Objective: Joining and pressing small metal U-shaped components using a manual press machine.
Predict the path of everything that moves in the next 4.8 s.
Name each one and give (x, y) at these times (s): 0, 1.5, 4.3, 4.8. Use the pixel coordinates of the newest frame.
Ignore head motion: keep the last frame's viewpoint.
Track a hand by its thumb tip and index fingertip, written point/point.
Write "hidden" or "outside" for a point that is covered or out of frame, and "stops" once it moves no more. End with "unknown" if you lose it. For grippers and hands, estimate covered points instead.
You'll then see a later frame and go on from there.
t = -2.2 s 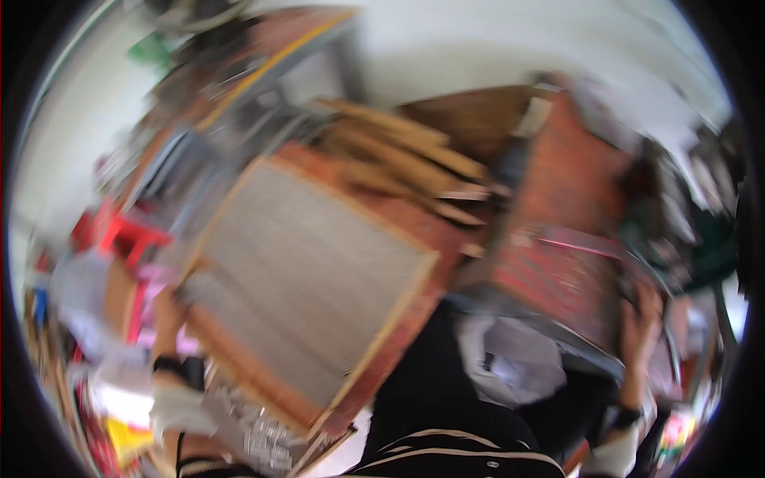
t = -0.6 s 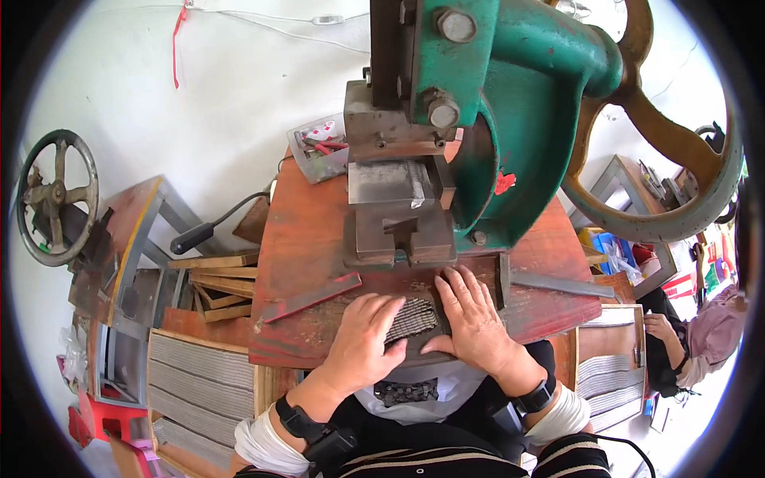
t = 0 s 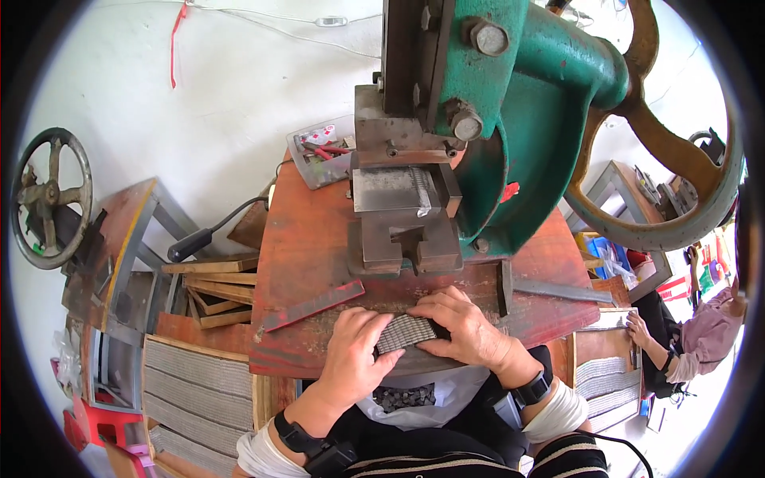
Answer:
stack of small metal U-shaped pieces: (404, 333) (411, 170) stops
flat red-edged metal bar: (313, 306) (396, 201) (408, 194) (411, 192)
left hand: (397, 350)/(389, 315) (385, 218)/(341, 212) (398, 181)/(307, 152) (404, 190)/(340, 160)
right hand: (425, 345)/(413, 309) (480, 243)/(483, 233) unknown

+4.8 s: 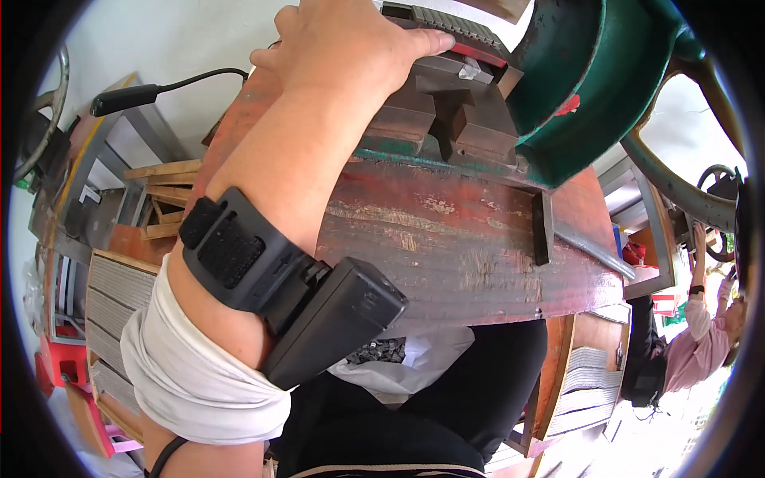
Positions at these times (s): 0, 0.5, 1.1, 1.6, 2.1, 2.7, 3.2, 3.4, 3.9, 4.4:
stack of small metal U-shaped pieces: (460, 29) (460, 29) (460, 29) (460, 29) (460, 29) (460, 29) (453, 34) (451, 37) (361, 64) (433, 276)
flat red-edged metal bar: (457, 47) (457, 49) (448, 43) (456, 45) (459, 45) (300, 225) stops
left hand: (444, 46)/(360, 0) (450, 44)/(350, 15) (452, 36)/(346, 8) (454, 41)/(359, 13) (433, 46)/outside (285, 254)/(246, 217) (455, 52)/(434, 19) (445, 53)/(420, 24) (365, 95)/(336, 65) (412, 300)/(405, 250)

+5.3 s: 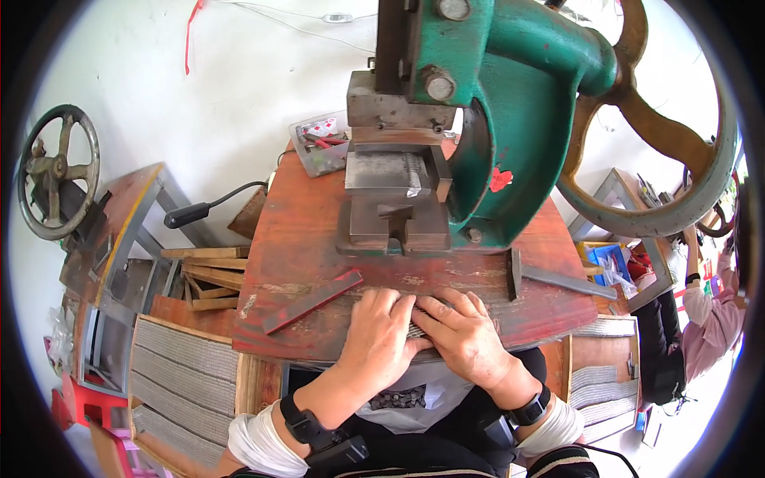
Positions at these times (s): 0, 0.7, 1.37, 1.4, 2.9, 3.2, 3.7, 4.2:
stack of small metal U-shaped pieces: (416, 325) (415, 319) (371, 325) (370, 326) hidden hidden hidden hidden
stack of small metal U-shaped pieces: hidden hidden hidden hidden (149, 417) (148, 418) (145, 420) (137, 429)
left hand: (423, 344)/(414, 299) (417, 338)/(408, 301) (336, 302)/(387, 300) (334, 301)/(386, 300) (151, 426)/(140, 418) (151, 429)/(141, 418) (148, 433)/(139, 421) (144, 439)/(139, 435)
right hand: (427, 343)/(417, 313) (455, 352)/(442, 331) (454, 335)/(455, 322) (454, 336)/(455, 323) (478, 302)/(469, 295) (467, 308)/(459, 299) (454, 320)/(445, 310) (428, 339)/(417, 327)

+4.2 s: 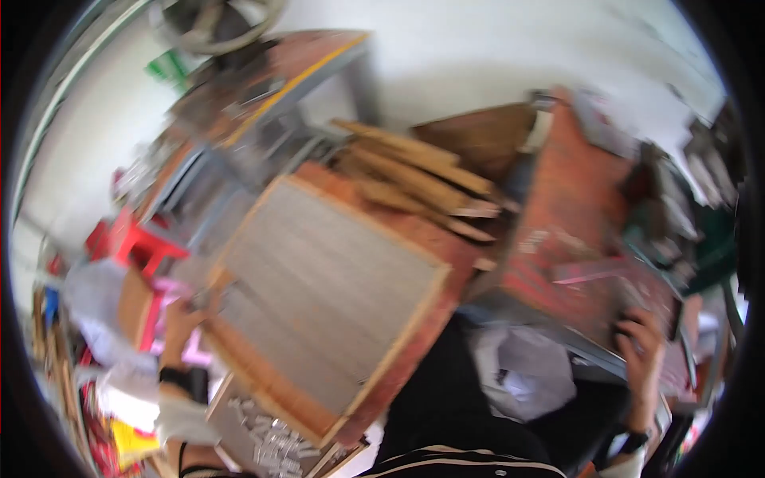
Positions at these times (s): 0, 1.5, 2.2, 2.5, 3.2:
stack of small metal U-shaped pieces: (198, 301) (620, 318) (680, 206) (681, 189) (682, 193)
flat red-edged metal bar: (588, 271) (588, 271) (588, 271) (588, 271) (682, 214)
left hand: (202, 315)/(197, 308) (597, 338)/(617, 297) (661, 210)/(662, 175) (665, 192)/(661, 152) (657, 213)/(642, 180)
right hand: (621, 341)/(623, 328) (615, 337)/(634, 291) (677, 232)/(686, 210) (682, 208)/(689, 203) (691, 214)/(690, 204)

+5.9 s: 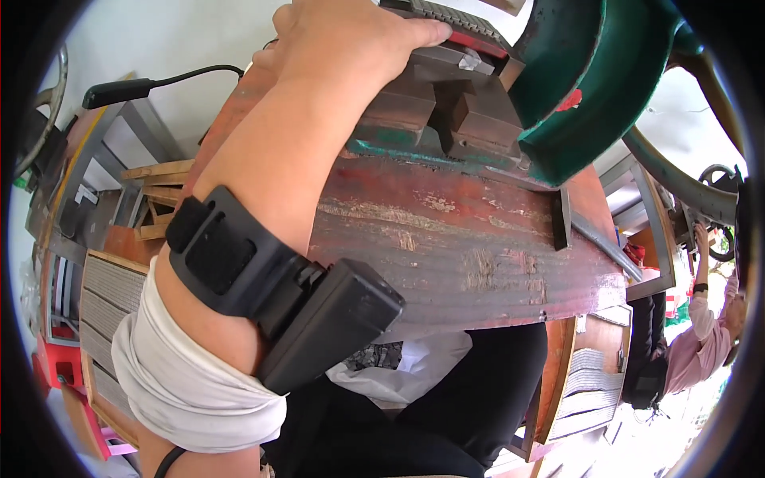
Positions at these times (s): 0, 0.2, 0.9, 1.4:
flat red-edged metal bar: (457, 38) (463, 35) (486, 52) (476, 41)
left hand: (451, 31)/outside (449, 21)/outside (465, 40)/outside (425, 22)/outside

